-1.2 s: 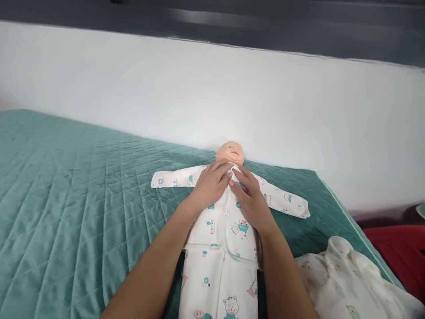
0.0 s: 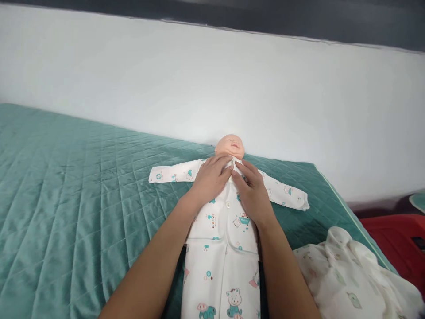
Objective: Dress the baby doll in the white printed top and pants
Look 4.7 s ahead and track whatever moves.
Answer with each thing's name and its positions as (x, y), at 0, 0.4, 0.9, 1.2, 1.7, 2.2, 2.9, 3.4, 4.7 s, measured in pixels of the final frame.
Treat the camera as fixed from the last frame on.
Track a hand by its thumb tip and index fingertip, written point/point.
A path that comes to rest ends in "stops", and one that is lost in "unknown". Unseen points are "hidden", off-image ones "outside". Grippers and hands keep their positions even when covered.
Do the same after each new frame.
left hand: (231, 165)/(237, 160) (232, 165)/(236, 166) (229, 181)/(234, 176) (229, 181)/(236, 174) (233, 181)/(235, 179) (235, 182)/(235, 183) (231, 196)/(232, 204) (227, 209)/(230, 208) (221, 209)/(226, 212)
right hand: (233, 171)/(233, 161) (241, 171)/(241, 165) (238, 197)/(236, 184) (241, 195)/(236, 183) (236, 196)/(232, 183) (237, 196)/(238, 185) (243, 195)/(242, 197) (233, 204)/(234, 205) (229, 210)/(228, 210)

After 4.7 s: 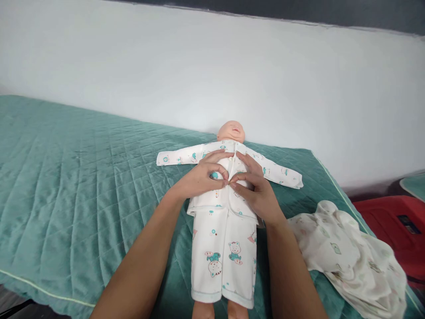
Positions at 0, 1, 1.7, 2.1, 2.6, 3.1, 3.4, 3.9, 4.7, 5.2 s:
white printed baby top: (227, 179) (225, 173) (227, 172) (229, 173) (229, 173) (229, 171) (229, 172) (230, 173) (230, 172) (200, 180)
left hand: (224, 182)/(228, 185) (212, 153)/(207, 149) (178, 155)/(178, 150) (173, 162)/(179, 155) (207, 150)/(211, 145) (200, 148)/(207, 145) (187, 152)/(197, 149) (192, 157)/(197, 149) (195, 157)/(196, 148) (195, 158)/(196, 147)
right hand: (231, 182)/(230, 183) (244, 167)/(250, 170) (278, 171)/(280, 174) (290, 182)/(295, 177) (257, 159)/(250, 150) (262, 156)/(256, 152) (270, 161)/(263, 156) (271, 160)/(262, 156) (261, 164)/(259, 153) (199, 156)/(196, 147)

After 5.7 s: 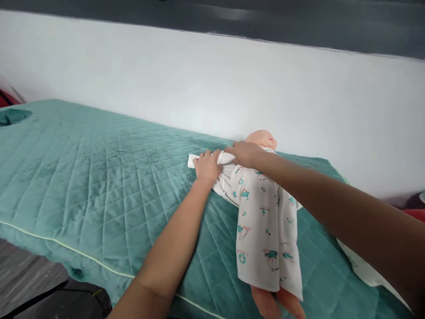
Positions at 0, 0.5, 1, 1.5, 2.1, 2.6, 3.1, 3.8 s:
baby doll: (262, 175) (279, 178) (276, 179) (266, 176) (266, 174) (266, 174) (258, 173) hidden
white printed baby top: (227, 182) (234, 182) (233, 182) (228, 184) (227, 186) (257, 181) (290, 198) (289, 192)
left hand: (219, 163)/(220, 151) (218, 161)/(215, 158) (216, 158)/(212, 153) (223, 157)/(226, 147) (222, 161)/(222, 150) (254, 152)/(257, 148) (287, 175)/(291, 175) unknown
right hand: (234, 159)/(228, 155) (252, 152)/(246, 147) (250, 152)/(242, 146) (237, 152)/(233, 149) (290, 167)/(288, 162) (297, 173)/(291, 164) (294, 173)/(288, 168) (302, 174)/(298, 164)

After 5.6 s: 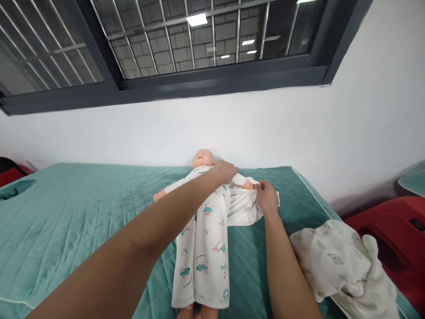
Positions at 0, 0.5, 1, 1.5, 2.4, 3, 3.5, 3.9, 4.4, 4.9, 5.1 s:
white printed baby top: (243, 206) (244, 206) (249, 198) stops
white printed baby pants: (203, 240) (203, 240) (203, 240) (197, 227) (193, 245) (193, 250) (198, 257) (196, 262) (195, 264) (194, 255) (195, 255)
left hand: (227, 179)/(234, 174) (224, 180)/(232, 175) (220, 177)/(221, 171) (201, 180)/(199, 174) (204, 182)/(202, 186) (194, 192)/(194, 201) (181, 208)/(184, 213) (180, 210)/(181, 216) (180, 210)/(181, 221) (183, 209)/(184, 212) (185, 207)/(184, 211)
right hand: (259, 183)/(257, 183) (260, 181)/(259, 180) (226, 182)/(226, 174) (207, 192)/(212, 176) (205, 197)/(209, 176) (207, 200)/(208, 198) (216, 207)/(223, 208) (218, 222)/(224, 226) (214, 223)/(228, 233) (214, 224)/(222, 220) (210, 230)/(217, 218)

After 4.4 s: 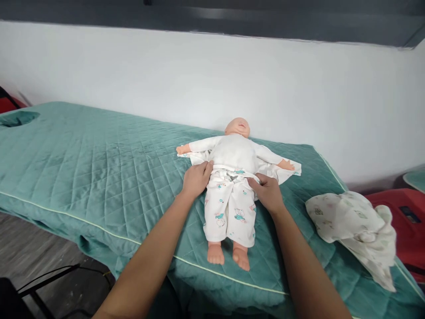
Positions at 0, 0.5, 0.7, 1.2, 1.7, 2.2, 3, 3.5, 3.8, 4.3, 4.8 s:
white printed baby pants: (230, 206) (232, 198) (233, 198) (233, 200) (231, 208) (234, 205) (236, 203) (232, 208) (236, 209) (233, 217) (236, 221)
left hand: (212, 163)/(209, 173) (218, 161)/(216, 165) (219, 160)/(216, 165) (214, 165)/(207, 177) (209, 174)/(205, 187) (214, 176)/(213, 178) (221, 193)/(216, 193) (222, 191)/(214, 192) (227, 208)/(217, 211) (227, 207)/(219, 202) (236, 264)/(233, 206)
right hand: (248, 177)/(260, 188) (249, 178)/(253, 177) (245, 182)/(248, 175) (242, 176)/(251, 180) (241, 182)/(254, 195) (244, 179)/(247, 188) (245, 176)/(254, 186) (239, 190)/(242, 197) (242, 185)/(251, 194) (249, 207)/(252, 217) (242, 272)/(246, 213)

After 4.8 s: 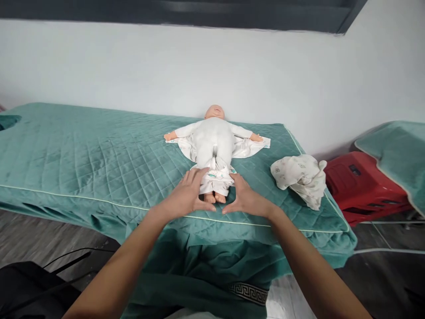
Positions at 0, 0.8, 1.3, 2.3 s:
white printed baby pants: (215, 180) (220, 210) (216, 181) (270, 234)
left hand: (215, 206)/(211, 169) (209, 212)/(214, 195) (184, 139)/(171, 133) unknown
right hand: (220, 212)/(224, 175) (224, 208)/(230, 207) (247, 69)/(249, 131) unknown

